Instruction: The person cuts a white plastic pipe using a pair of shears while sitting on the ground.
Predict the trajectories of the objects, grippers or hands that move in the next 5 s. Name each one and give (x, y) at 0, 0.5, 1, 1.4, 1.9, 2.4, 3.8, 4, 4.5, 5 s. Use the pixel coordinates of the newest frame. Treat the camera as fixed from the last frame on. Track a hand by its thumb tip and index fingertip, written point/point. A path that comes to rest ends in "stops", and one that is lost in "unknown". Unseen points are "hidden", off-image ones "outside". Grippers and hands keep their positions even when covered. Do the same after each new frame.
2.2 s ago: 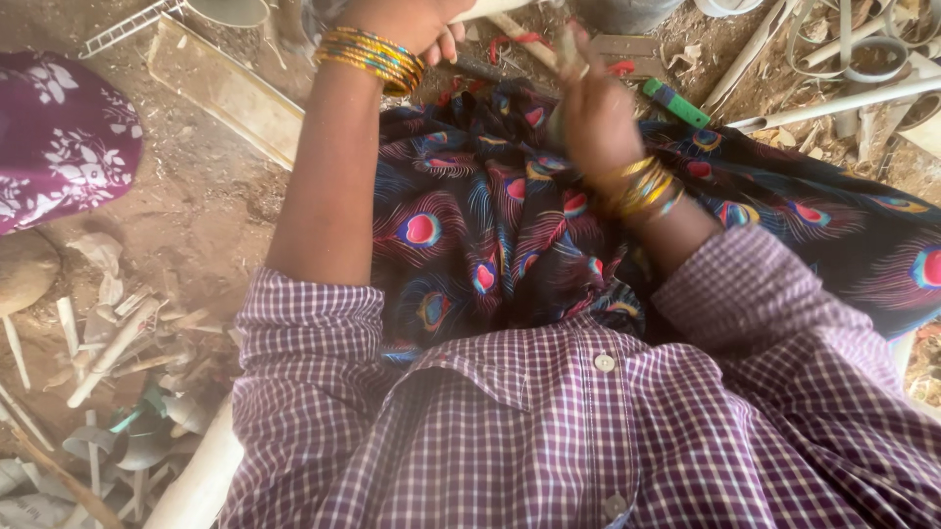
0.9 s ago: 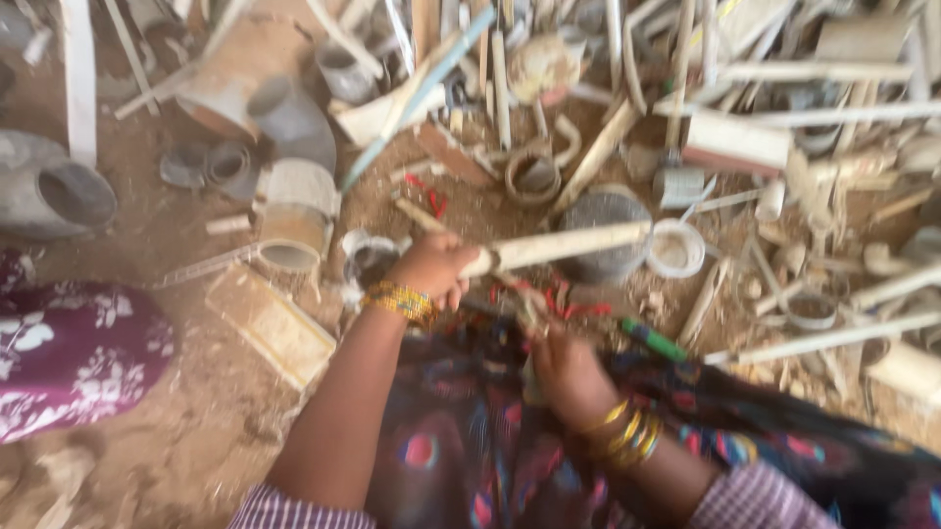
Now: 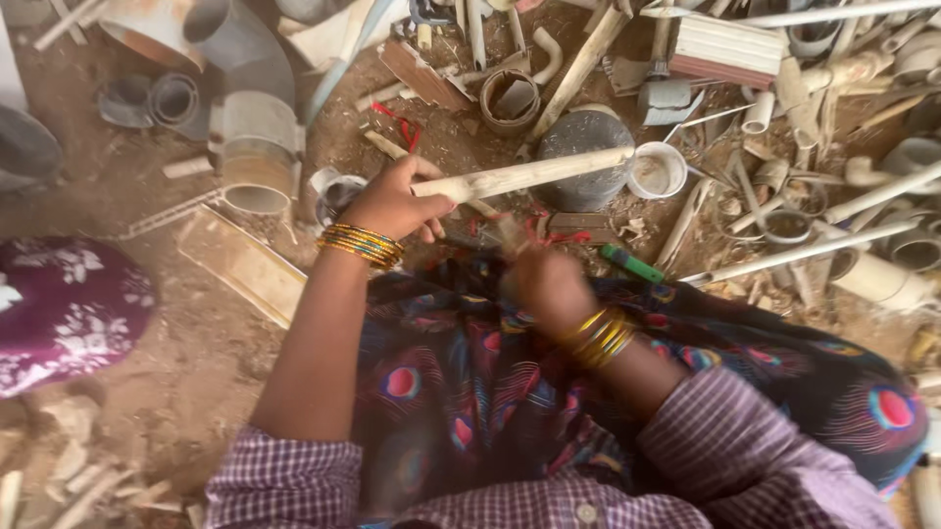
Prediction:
white plastic pipe: (522, 176) (522, 193) (521, 196) (525, 195) (524, 191) (529, 181) (527, 183) (535, 183) (526, 183) (521, 188)
knife with wrapped handle: (503, 229) (514, 217) (533, 224) (526, 217) (514, 224) (488, 218) (550, 219) (552, 223) (539, 213) (581, 214)
left hand: (444, 201)/(436, 186) (457, 215)/(438, 192) (456, 217)/(438, 195) (462, 215)/(444, 196) (460, 215)/(451, 200) (465, 198)/(453, 195) (450, 184)/(450, 201) (453, 185)/(454, 198) (449, 185)/(446, 190) (443, 184)/(441, 195)
right hand: (522, 254)/(524, 246) (518, 263)/(520, 228) (534, 264)/(529, 236) (523, 268)/(523, 233) (521, 267)/(522, 236) (526, 266)/(524, 238) (550, 266)/(554, 248) (555, 263)/(558, 242) (565, 245)/(572, 231) (583, 239)/(586, 221)

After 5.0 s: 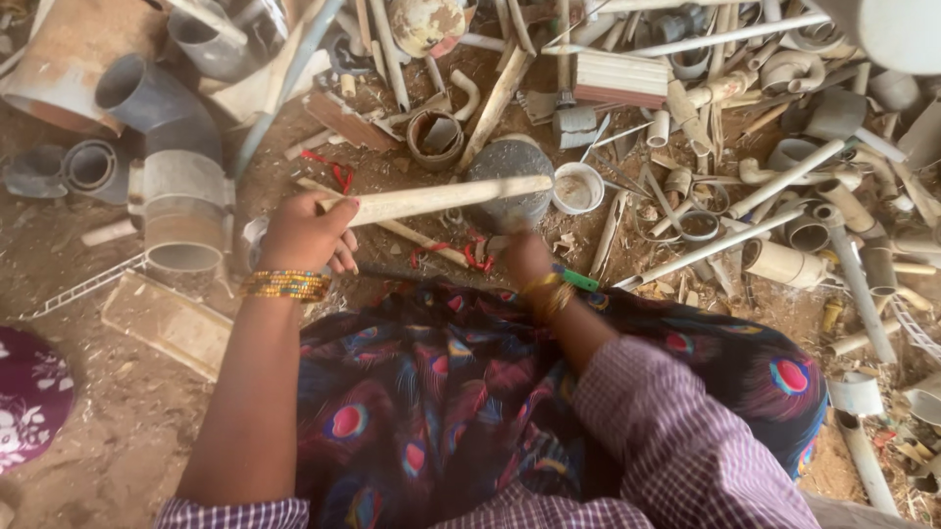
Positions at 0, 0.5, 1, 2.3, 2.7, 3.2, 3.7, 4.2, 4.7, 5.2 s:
knife with wrapped handle: (510, 216) (537, 208) (499, 209) (500, 203) (511, 194) (505, 197) (587, 208) (467, 211) (491, 212) (548, 189)
left hand: (356, 203)/(358, 214) (361, 203)/(361, 219) (363, 203)/(363, 216) (371, 207)/(367, 214) (383, 201)/(381, 212) (380, 204)/(377, 216) (379, 208)/(379, 214) (383, 205)/(383, 208) (390, 221)/(370, 205) (387, 214)/(367, 208)
right hand: (515, 239)/(516, 222) (522, 238)/(525, 216) (502, 228)/(507, 207) (503, 222)/(507, 201) (513, 214)/(518, 194) (508, 214)/(515, 194) (555, 250)/(563, 205) (496, 237)/(493, 209) (508, 242)/(512, 225) (531, 235)/(532, 212)

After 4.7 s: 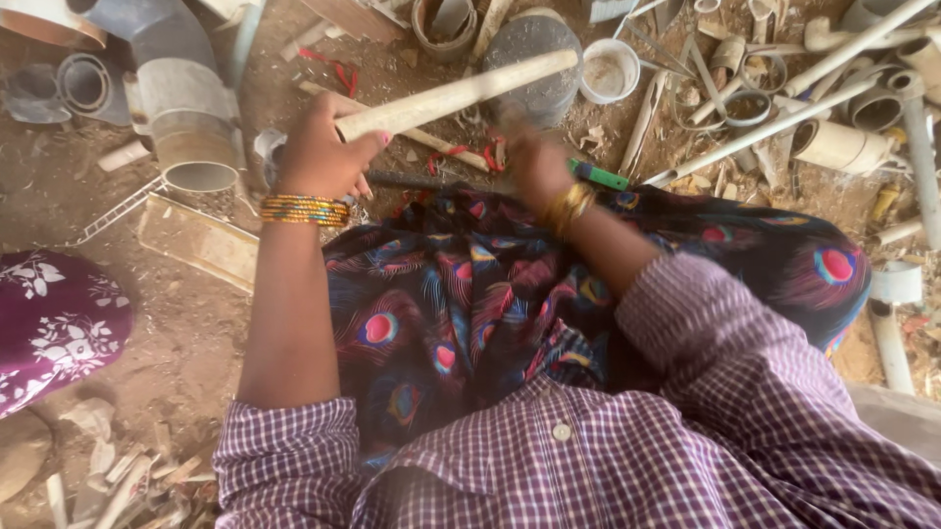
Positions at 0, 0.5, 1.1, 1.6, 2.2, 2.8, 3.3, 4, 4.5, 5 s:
white plastic pipe: (456, 97) (450, 89) (448, 91) (450, 91) (450, 92) (447, 91) (449, 90) (428, 91) stops
knife with wrapped handle: (503, 115) (566, 80) (527, 83) (572, 74) (520, 95) (566, 82) (528, 97) (560, 75) (559, 80) (557, 88)
left hand: (386, 134)/(362, 117) (382, 126)/(360, 122) (372, 135)/(351, 116) (369, 138)/(347, 111) (366, 134)/(346, 111) (367, 132)/(342, 124) (375, 134)/(345, 129) (351, 120)/(337, 137) (337, 113)/(328, 122) (339, 116)/(324, 119)
right hand: (524, 147)/(527, 128) (549, 137)/(549, 109) (555, 121)/(556, 85) (554, 107)/(556, 89) (542, 118)/(545, 96) (542, 127)/(550, 102) (529, 128)/(535, 99) (541, 135)/(545, 98) (533, 140)/(545, 115) (539, 142)/(541, 115)

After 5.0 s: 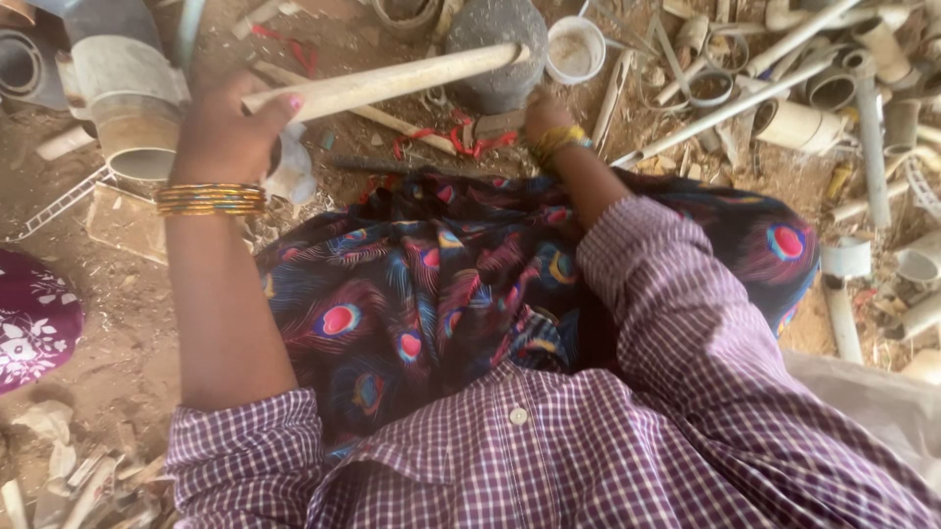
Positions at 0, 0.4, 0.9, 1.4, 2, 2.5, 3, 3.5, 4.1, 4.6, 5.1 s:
white plastic pipe: (387, 84) (390, 88) (392, 91) (387, 91) (375, 93) (376, 100) (369, 96) (380, 110) (401, 93) (409, 88) (402, 95)
knife with wrapped handle: (534, 81) (546, 83) (511, 93) (486, 91) (527, 82) (509, 99) (522, 80) (502, 105) (519, 95) (510, 83) (512, 88)
left hand: (297, 104)/(283, 106) (306, 103)/(285, 102) (298, 105)/(285, 104) (296, 103)/(284, 108) (289, 105)/(284, 116) (293, 107)/(290, 114) (292, 109)/(284, 117) (295, 119)/(283, 124) (313, 118)/(292, 124) (323, 110)/(310, 114) (324, 115)/(307, 116)
right hand: (515, 136)/(517, 108) (518, 140)/(527, 106) (510, 130)/(517, 102) (511, 121)/(512, 103) (508, 125)/(516, 106) (495, 143)/(504, 115) (503, 142)/(508, 116) (497, 131)/(500, 117) (513, 135)/(519, 117) (506, 114)/(518, 81) (498, 143)/(510, 105)

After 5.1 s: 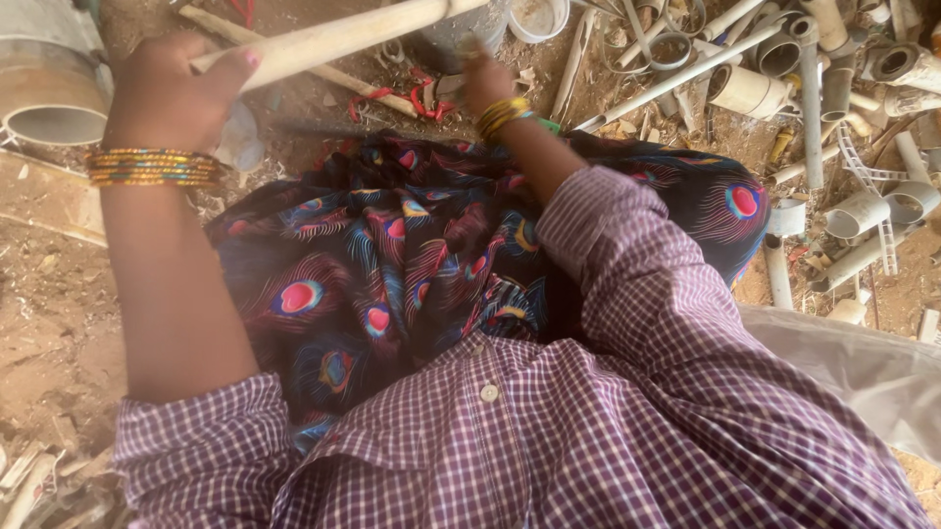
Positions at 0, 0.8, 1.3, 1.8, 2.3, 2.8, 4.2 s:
white plastic pipe: (346, 35) (339, 18) (369, 98) (395, 162) (395, 162) (415, 123) (376, 64)
knife with wrapped handle: (468, 38) (419, 51) (436, 89) (471, 60) (411, 131) (426, 100) (463, 72)
left hand: (252, 57)/(230, 58) (238, 38)/(228, 53) (243, 42)/(239, 64) (348, 109)/(321, 106) (352, 131)/(323, 125) (302, 129)/(267, 98) (309, 125)/(282, 98)
right hand: (454, 100)/(466, 58) (427, 119)/(435, 87) (448, 114)/(447, 93) (463, 87)/(477, 59) (436, 136)/(430, 109) (475, 114)/(472, 101) (479, 109)/(468, 83)

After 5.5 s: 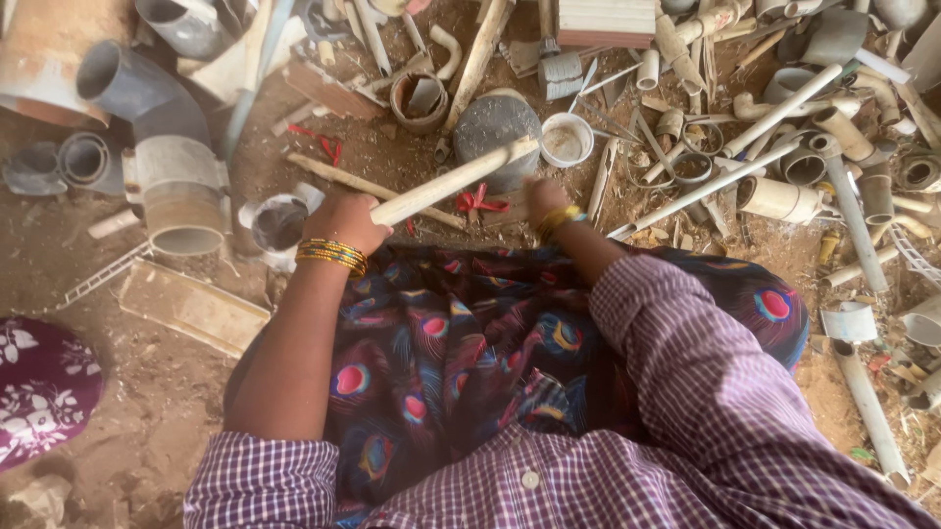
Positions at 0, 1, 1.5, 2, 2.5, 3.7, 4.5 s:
knife with wrapped handle: (526, 170) (466, 189) (482, 184) (540, 157) (523, 163) (469, 211) (453, 204)
left hand: (389, 231)/(373, 214) (383, 230)/(374, 215) (379, 225)/(371, 215) (380, 225)/(374, 220) (389, 242)/(373, 217) (388, 238)/(378, 227) (393, 240)/(382, 233)
right hand: (523, 208)/(516, 186) (512, 196)/(503, 180) (501, 206)/(503, 199) (522, 211)/(527, 192) (515, 209)/(519, 193) (492, 222)/(481, 204) (496, 211)/(486, 201)

